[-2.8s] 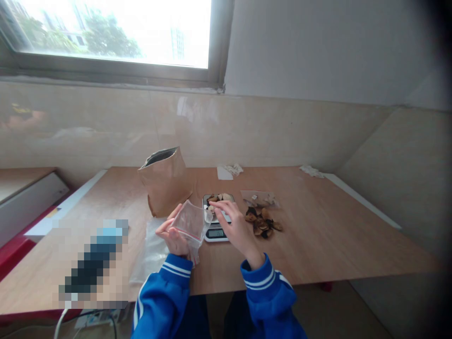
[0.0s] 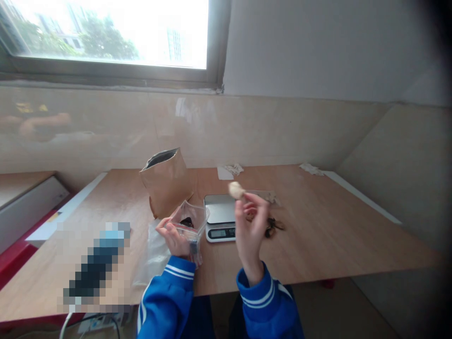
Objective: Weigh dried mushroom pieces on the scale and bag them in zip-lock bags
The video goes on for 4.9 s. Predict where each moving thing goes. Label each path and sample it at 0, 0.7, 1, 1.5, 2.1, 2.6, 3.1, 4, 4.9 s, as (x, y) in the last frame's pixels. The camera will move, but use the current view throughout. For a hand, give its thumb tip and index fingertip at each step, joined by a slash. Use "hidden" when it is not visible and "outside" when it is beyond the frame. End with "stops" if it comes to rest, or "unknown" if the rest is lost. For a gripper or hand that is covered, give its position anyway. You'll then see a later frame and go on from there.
clear zip-lock bag with red seal: (189, 224) (192, 226) (212, 233) (224, 241) (224, 242) (228, 243) stops
pale dried mushroom piece: (236, 190) (223, 224) (217, 239) (231, 243) (233, 244) stops
left hand: (166, 224)/(170, 222) (173, 231)/(176, 225) (188, 226)/(178, 220) (193, 225)/(193, 227) (196, 225)/(194, 228) (203, 234)/(203, 233) (204, 233)/(202, 232) (213, 235)/(210, 233) (213, 235)/(211, 234)
right hand: (239, 203)/(242, 194) (195, 235)/(202, 221) (226, 225)/(216, 226) (248, 221)/(237, 223) (249, 228)/(236, 230) (254, 230)/(244, 228) (254, 225)/(245, 228) (251, 230)/(244, 228) (244, 233)/(242, 233)

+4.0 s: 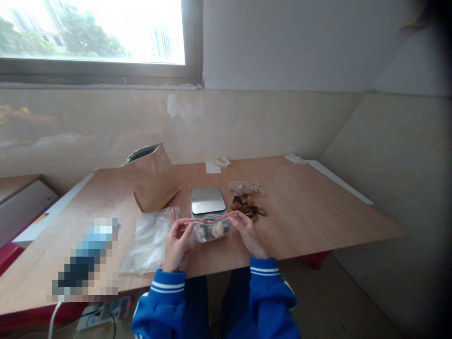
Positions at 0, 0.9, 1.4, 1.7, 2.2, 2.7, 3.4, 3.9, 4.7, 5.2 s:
clear zip-lock bag with red seal: (210, 230) (209, 232) (208, 234) (208, 234) (207, 234) (208, 232) (207, 233) (207, 233) (207, 232) (247, 216)
left hand: (194, 224)/(193, 223) (195, 224)/(194, 224) (199, 228)/(199, 227) (198, 228)/(196, 227) (199, 225)/(200, 224) (203, 224)/(203, 224) (206, 226)/(206, 226) (205, 224)/(205, 222) (193, 217)/(201, 222) (189, 222)/(213, 223)
right hand: (230, 218)/(225, 217) (224, 220)/(224, 221) (219, 225)/(219, 224) (219, 224)/(221, 225) (215, 226)/(214, 224) (215, 221)/(215, 223) (207, 225)/(207, 223) (210, 222)/(210, 221) (220, 215)/(207, 223) (271, 193)/(253, 206)

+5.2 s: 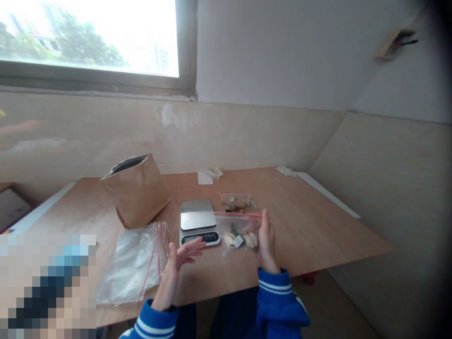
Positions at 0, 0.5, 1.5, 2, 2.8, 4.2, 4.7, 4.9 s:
clear zip-lock bag with red seal: (239, 234) (235, 198) stops
curved brown dried mushroom piece: hidden hidden (229, 218) (232, 216) (190, 211) stops
brown dried mushroom piece: hidden hidden hidden hidden (224, 220) (193, 220) (193, 218) (188, 216)
left hand: (176, 242)/(203, 242) (167, 247)/(184, 248) (145, 213)/(117, 201) (143, 217)/(131, 209) (143, 219)/(129, 210) stops
right hand: (264, 209)/(245, 222) (249, 183)/(249, 183) (230, 226)/(233, 213) (235, 215)/(237, 210) (239, 233)/(236, 223) (207, 223)/(205, 221) (216, 226)/(213, 223) (214, 227)/(209, 219)

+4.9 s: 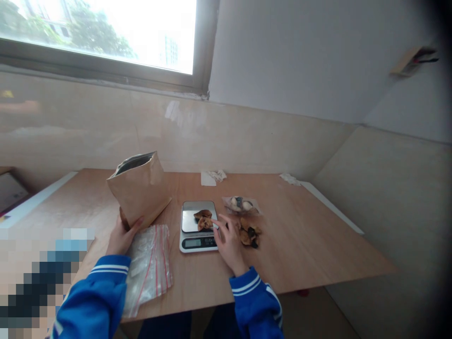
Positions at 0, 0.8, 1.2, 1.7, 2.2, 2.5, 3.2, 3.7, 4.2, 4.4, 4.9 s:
black and tan dried mushroom piece: hidden (233, 230) (212, 226) (210, 218) (212, 222) stops
thin dark dried mushroom piece: hidden hidden hidden hidden hidden (243, 228) (231, 213) (211, 210) stops
right hand: (217, 230)/(212, 221) (235, 231)/(228, 224) (224, 234)/(218, 230) (217, 223)/(211, 220) (242, 232)/(239, 219) (242, 235)/(239, 230) (235, 219)/(235, 215) (232, 217)/(228, 216) (241, 246)/(239, 239) (242, 245)/(240, 238) (245, 243)/(242, 234)

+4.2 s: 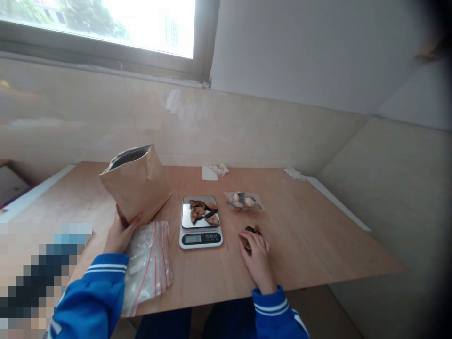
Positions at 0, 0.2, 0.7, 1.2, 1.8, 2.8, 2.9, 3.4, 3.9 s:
tan dried mushroom piece: (246, 242) (246, 242) (248, 240) (232, 241) (187, 218) stops
right hand: (242, 242)/(239, 235) (243, 241)/(240, 234) (246, 240)/(243, 231) (235, 243)/(229, 242) (195, 228)/(183, 228) (243, 235)/(241, 230) (243, 235)/(240, 228) (243, 236)/(248, 221) (243, 235)/(243, 223)

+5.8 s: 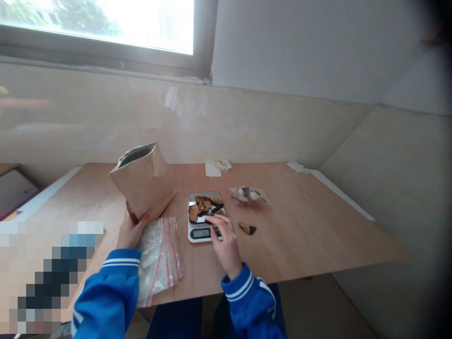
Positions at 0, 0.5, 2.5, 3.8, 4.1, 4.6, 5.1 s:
clear zip-lock bag with red seal: hidden hidden (153, 257) (148, 258) (165, 254) (175, 220) (175, 222)
left hand: (150, 210)/(134, 200) (151, 211)/(133, 199) (138, 216)/(139, 209) (161, 255)/(166, 240) (153, 236)/(159, 228) (154, 212)/(160, 208) unknown
right hand: (214, 227)/(206, 219) (230, 227)/(223, 217) (241, 232)/(235, 224) (187, 253)/(187, 238) (190, 245)/(189, 241) (227, 223)/(228, 210) (228, 220)/(225, 211)

